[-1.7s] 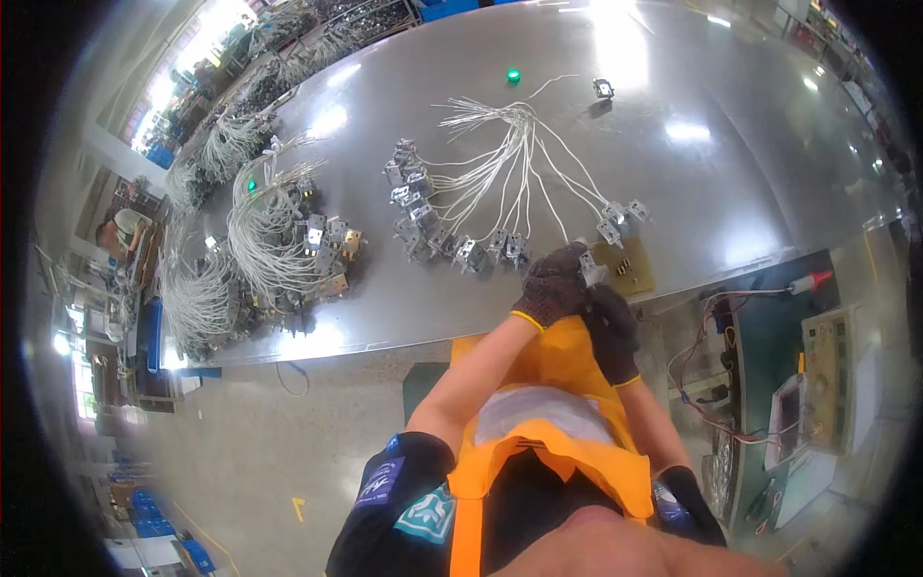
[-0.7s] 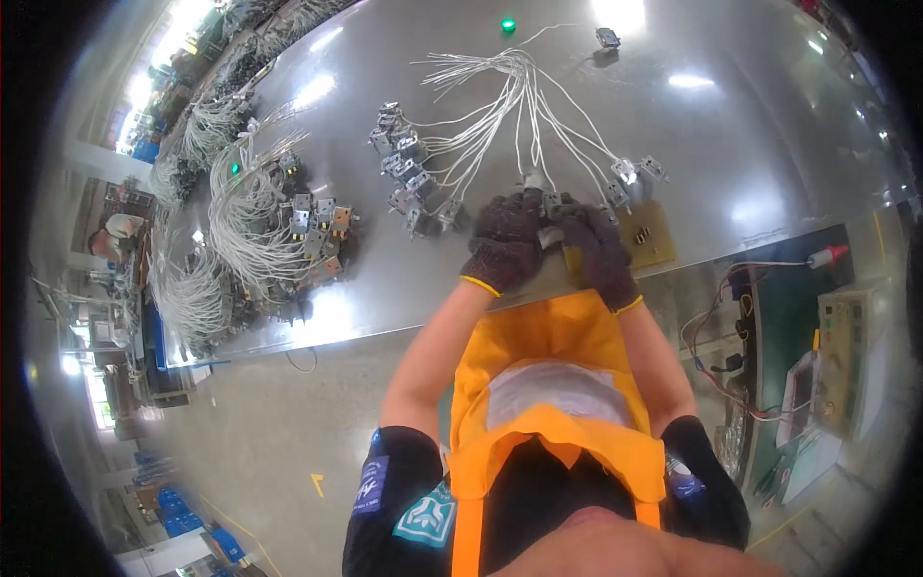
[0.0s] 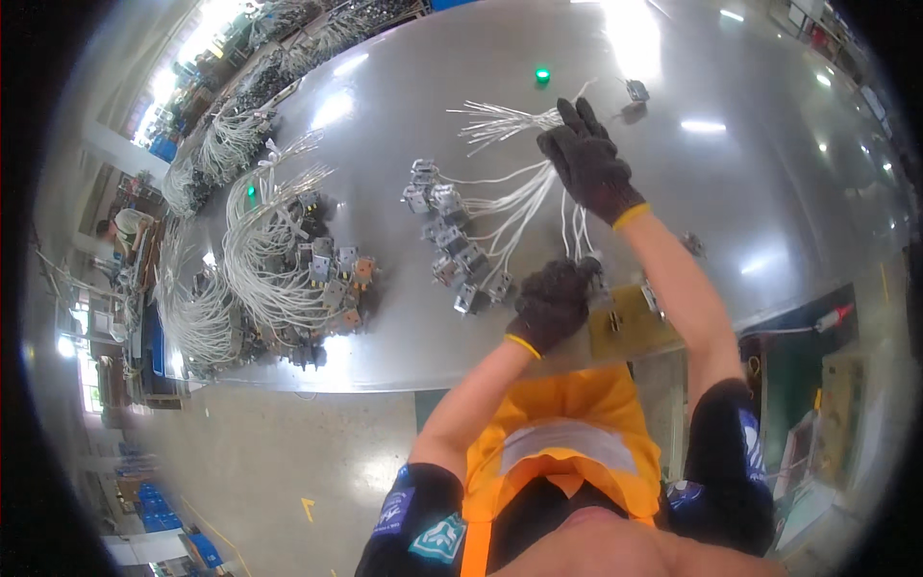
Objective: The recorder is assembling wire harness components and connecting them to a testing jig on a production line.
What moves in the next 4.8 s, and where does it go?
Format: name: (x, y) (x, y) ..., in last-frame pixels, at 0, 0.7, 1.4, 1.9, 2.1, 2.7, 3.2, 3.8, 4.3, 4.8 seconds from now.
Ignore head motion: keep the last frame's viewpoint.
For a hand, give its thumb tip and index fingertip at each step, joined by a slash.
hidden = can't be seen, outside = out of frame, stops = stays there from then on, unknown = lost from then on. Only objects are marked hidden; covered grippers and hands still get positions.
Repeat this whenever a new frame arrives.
bundle of white wires with metal switches: (531, 202) (536, 221) (558, 227) (565, 240) (561, 238) (562, 238) (571, 236) stops
small metal adjusting tool: hidden hidden hidden (669, 327) (649, 345) (636, 347) (624, 348) (660, 281) (617, 339) (622, 360)
left hand: (585, 292)/(591, 270) (609, 322)/(600, 290) (591, 317)/(589, 276) (603, 330)/(604, 291) (604, 331)/(606, 289) (626, 323)/(615, 288) (610, 339)/(608, 298) (609, 329)/(604, 293) (595, 321)/(597, 285) (603, 320)/(606, 285)
right hand: (551, 147)/(550, 134) (533, 135)/(540, 133) (678, 310)/(664, 295) (672, 338)/(671, 318) (653, 355)/(651, 334) (627, 356)/(620, 350) (635, 347)/(618, 344) (671, 292)/(665, 278) (608, 352)/(606, 327) (615, 368)/(613, 349)

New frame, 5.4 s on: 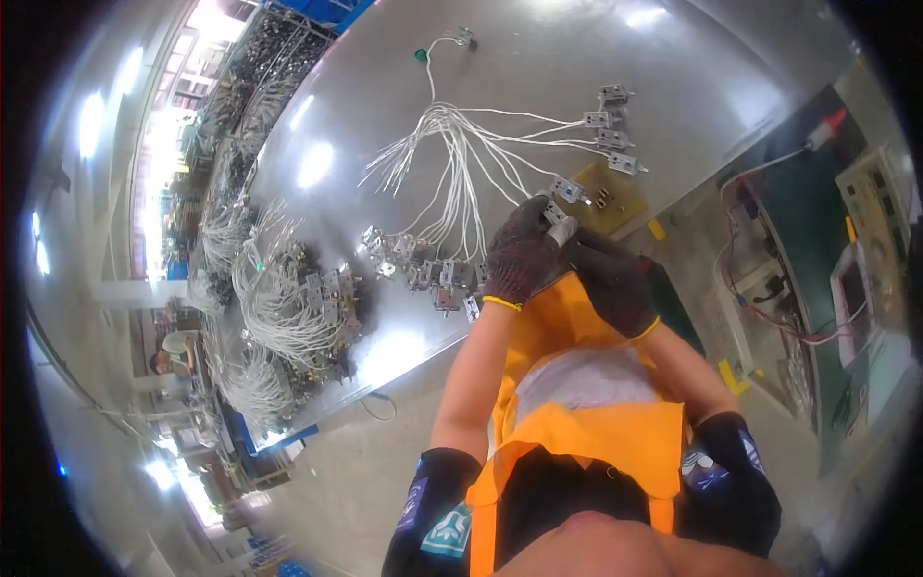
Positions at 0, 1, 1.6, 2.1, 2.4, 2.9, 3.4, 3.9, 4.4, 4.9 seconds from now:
small metal adjusting tool: hidden (577, 157) (573, 248) (570, 247) (568, 247) (571, 220) (574, 192) (575, 219) (576, 246) hidden
left hand: (569, 222)/(547, 201) (545, 251)/(534, 222) (568, 232)/(552, 214) (571, 224)/(550, 208) (556, 239)/(522, 206) (549, 248)/(523, 201) (552, 232)/(536, 199) (567, 228)/(549, 193) (558, 222)/(542, 192) (559, 299)/(532, 224)
right hand: (580, 255)/(566, 244) (592, 164)/(577, 153) (582, 260)/(572, 251) (572, 255)/(566, 252) (584, 251)/(572, 251) (571, 258)/(560, 245) (588, 196)/(577, 186) (574, 262)/(566, 249) (581, 252)/(570, 253) (576, 241)/(565, 224)

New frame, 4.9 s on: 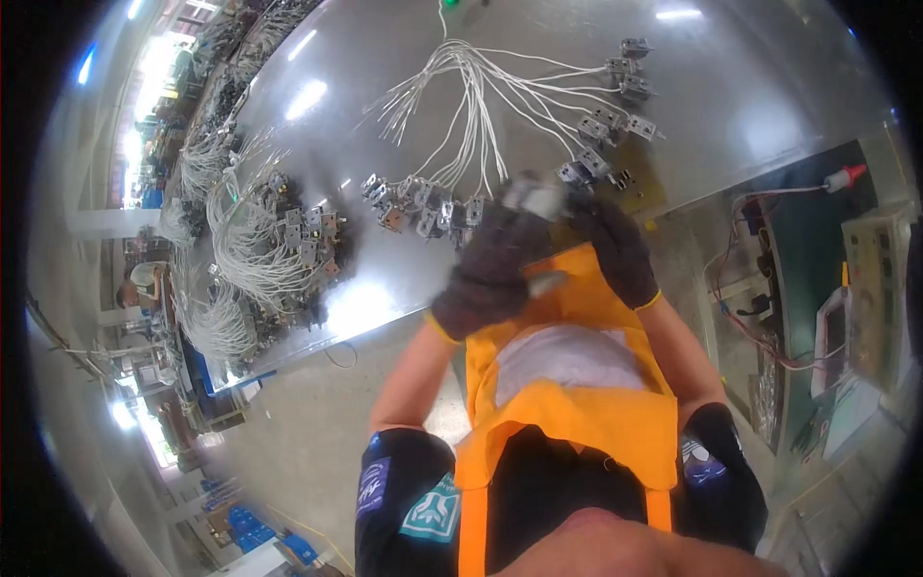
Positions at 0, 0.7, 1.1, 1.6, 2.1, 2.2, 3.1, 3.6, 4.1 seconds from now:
small metal adjusting tool: hidden hidden hidden hidden (592, 145) (596, 149) hidden hidden (580, 241)
left hand: (561, 275)/(553, 192) (519, 269)/(506, 206) (522, 242)/(503, 186) (533, 243)/(521, 193) (553, 221)/(542, 181) (557, 225)/(544, 182) (581, 201)/(558, 170) (589, 198)/(563, 173) (544, 236)/(525, 169)
right hand: (588, 218)/(579, 198) (559, 218)/(553, 197) (560, 214)/(552, 198) (548, 225)/(541, 212) (606, 148)/(592, 136) (614, 153)/(599, 140) (581, 237)/(575, 223) (596, 217)/(587, 230) (607, 237)/(588, 228)

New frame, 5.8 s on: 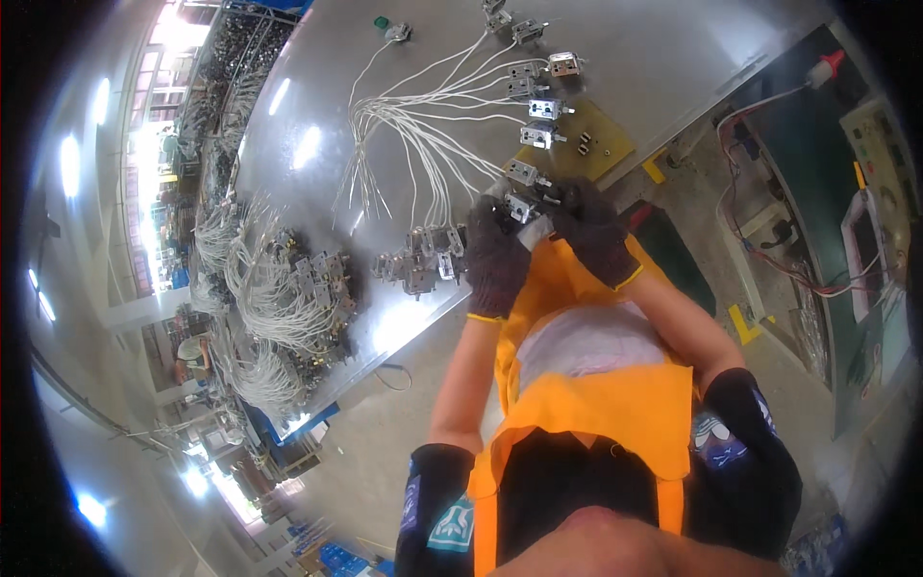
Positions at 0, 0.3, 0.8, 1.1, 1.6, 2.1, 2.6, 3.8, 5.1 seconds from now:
bundle of white wires with metal switches: (440, 147) (442, 146) (436, 132) (436, 131) (424, 125) (425, 128) (430, 134) (432, 121) (434, 121)
small metal adjusting tool: hidden hidden hidden (578, 164) (571, 186) (565, 209) (567, 129) hidden (537, 204)
left hand: (540, 224)/(503, 187) (553, 224)/(526, 186) (538, 202)/(512, 167) (544, 197)/(517, 158) (556, 180)/(524, 158) (558, 189)/(532, 161) (528, 201)/(504, 168) (549, 188)/(522, 155) (511, 179)/(502, 150)
right hand: (546, 207)/(554, 191) (551, 215)/(551, 200) (565, 138)/(559, 131) (588, 170)/(581, 163) (563, 214)/(552, 201) (570, 214)/(556, 208) (583, 142)/(567, 144) (587, 206)/(578, 196) (551, 197)/(532, 199)

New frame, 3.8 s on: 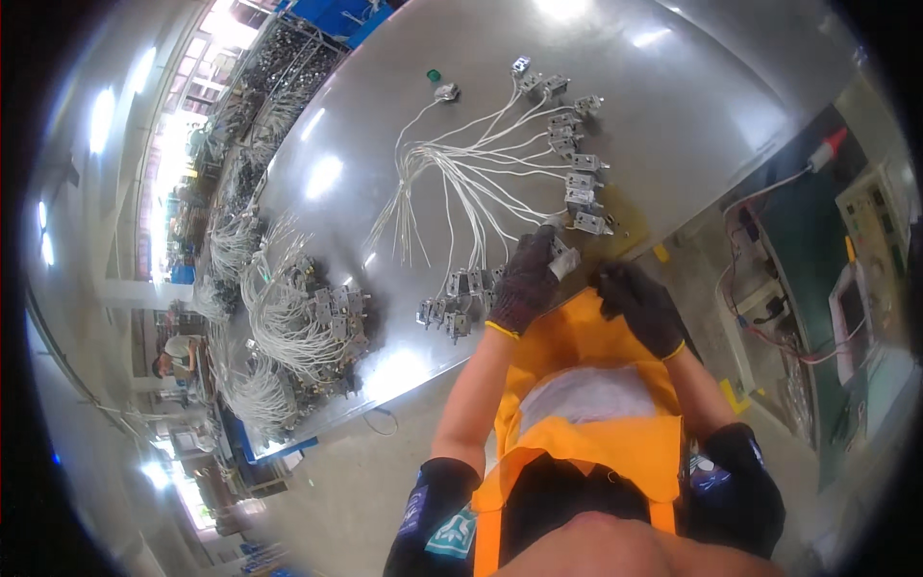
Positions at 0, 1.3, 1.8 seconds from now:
left hand: (576, 257)/(554, 225) (542, 245)/(535, 217) (550, 287)/(533, 248)
right hand: (607, 277)/(599, 267) (575, 266)/(557, 266) (560, 250)/(555, 234)

